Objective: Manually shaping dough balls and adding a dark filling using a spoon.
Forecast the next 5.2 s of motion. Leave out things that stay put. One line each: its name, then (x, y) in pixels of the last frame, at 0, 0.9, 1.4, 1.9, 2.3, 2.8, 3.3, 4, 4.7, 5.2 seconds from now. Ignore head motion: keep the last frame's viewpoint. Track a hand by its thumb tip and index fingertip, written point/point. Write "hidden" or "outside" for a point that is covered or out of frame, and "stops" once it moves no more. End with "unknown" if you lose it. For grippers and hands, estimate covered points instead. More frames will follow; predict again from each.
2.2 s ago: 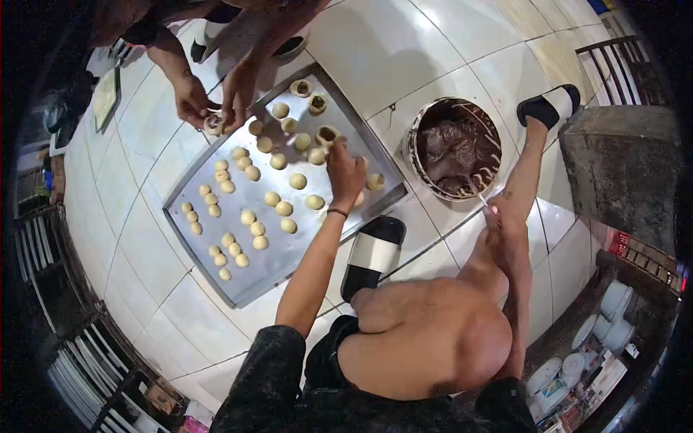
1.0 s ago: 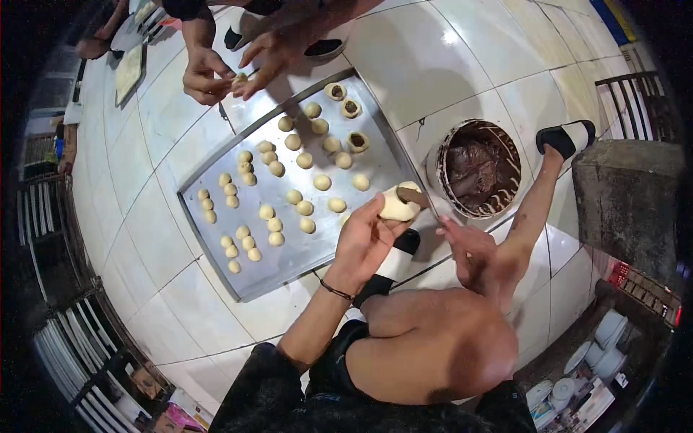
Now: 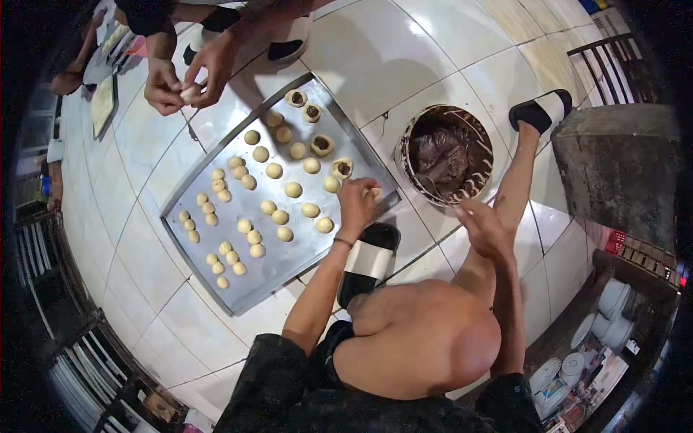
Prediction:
metal spoon: (446, 198) (397, 232) (465, 204) (438, 203) (354, 180) (374, 215) (468, 209) (444, 199) (383, 206) (449, 210)
pale dough ball: (372, 195) (370, 218) (370, 189) (378, 189) stops
pale dough ball: (353, 206) (353, 206) (352, 203) (351, 201) (350, 204) (348, 208) (279, 148) (282, 145) stops
pale dough ball: (298, 150) (298, 150) (298, 150) (298, 150) (298, 150) (298, 150) (298, 150) (301, 148) (361, 210) (312, 127)
left hand: (374, 200)/(374, 184) (347, 214)/(367, 210) (368, 192)/(366, 181) (350, 207)/(349, 196) (394, 230)/(399, 216) (324, 210)/(348, 203) (276, 145)/(278, 141) (287, 151)/(293, 143) (338, 206)/(363, 198) (291, 120)/(305, 116)
right hand: (459, 214)/(459, 217) (418, 260)/(412, 241) (469, 224)/(474, 224) (450, 221)/(450, 228) (384, 222)/(377, 225) (405, 245)/(391, 229) (467, 214)/(466, 206) (457, 218)/(458, 219) (401, 233)/(392, 212) (446, 236)/(437, 224)

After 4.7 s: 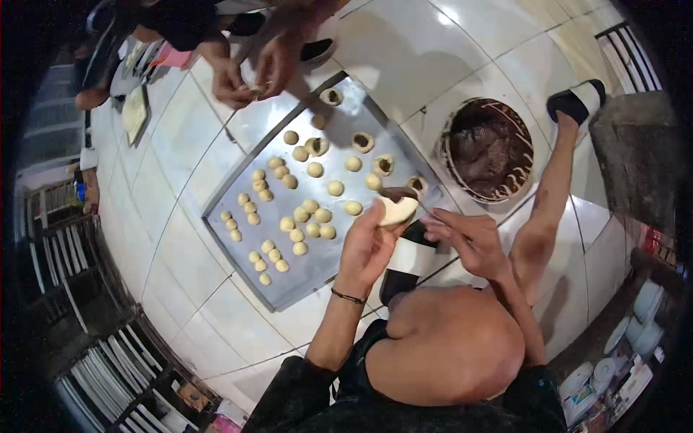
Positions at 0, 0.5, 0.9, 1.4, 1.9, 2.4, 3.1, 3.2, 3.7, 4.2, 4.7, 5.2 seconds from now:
metal spoon: (418, 205) (484, 206) (504, 182) (476, 187) (394, 186) (452, 210) (484, 201) (471, 195) (411, 186) (491, 210) (486, 192) (382, 172)
pale dough ball: (396, 209) (344, 126) (358, 120) stops
pale dough ball: (353, 163) (353, 163) (353, 163) (358, 187) (411, 229) (357, 186) (344, 159) stops
pale dough ball: (374, 181) (374, 181) (374, 181) (374, 181) (374, 181) (370, 182) (363, 184) (362, 182) (402, 213) (352, 192) (361, 188) (361, 188)
left hand: (374, 205)/(398, 197) (323, 121)/(336, 116) (353, 141)/(347, 135) (351, 186)/(352, 176) (405, 221)/(418, 210) (328, 184)/(350, 174) (362, 186)/(362, 179) (360, 188)/(363, 179) (390, 208)/(407, 204) (345, 189)/(352, 181) (329, 187)/(328, 178) (426, 214)/(429, 207)
right hand: (436, 231)/(427, 210) (481, 233)/(472, 221) (512, 214)/(506, 206) (483, 206)/(483, 210) (423, 222)/(413, 212) (464, 241)/(454, 227) (499, 217)/(499, 222) (490, 228)/(488, 233) (434, 222)/(423, 209) (486, 227)/(480, 218) (494, 206)/(498, 205) (410, 212)/(402, 195)

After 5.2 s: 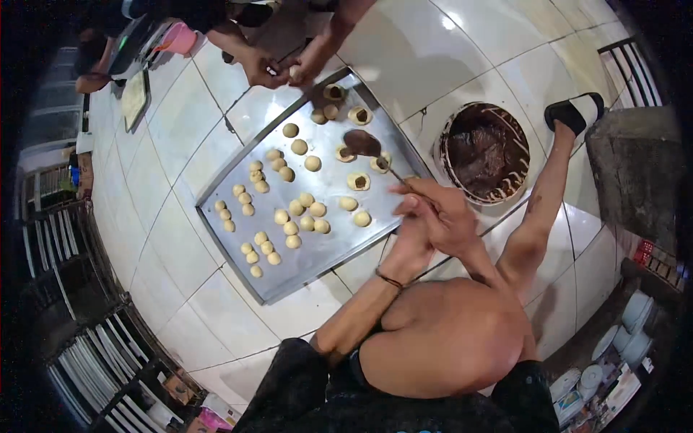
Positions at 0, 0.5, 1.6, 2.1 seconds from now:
metal spoon: (383, 163) (421, 205) (367, 170) (406, 207)
pale dough ball: (338, 186) (352, 190) (327, 185) (327, 185)
pale dough ball: (312, 163) (312, 163) hidden (388, 202)
left hand: (423, 209)/(427, 202) (326, 189)/(347, 181) (418, 201)/(422, 185) (365, 200)/(380, 194)
right hand: (410, 204)/(402, 187) (444, 235)/(435, 221) (405, 210)/(397, 201) (432, 232)/(421, 213)

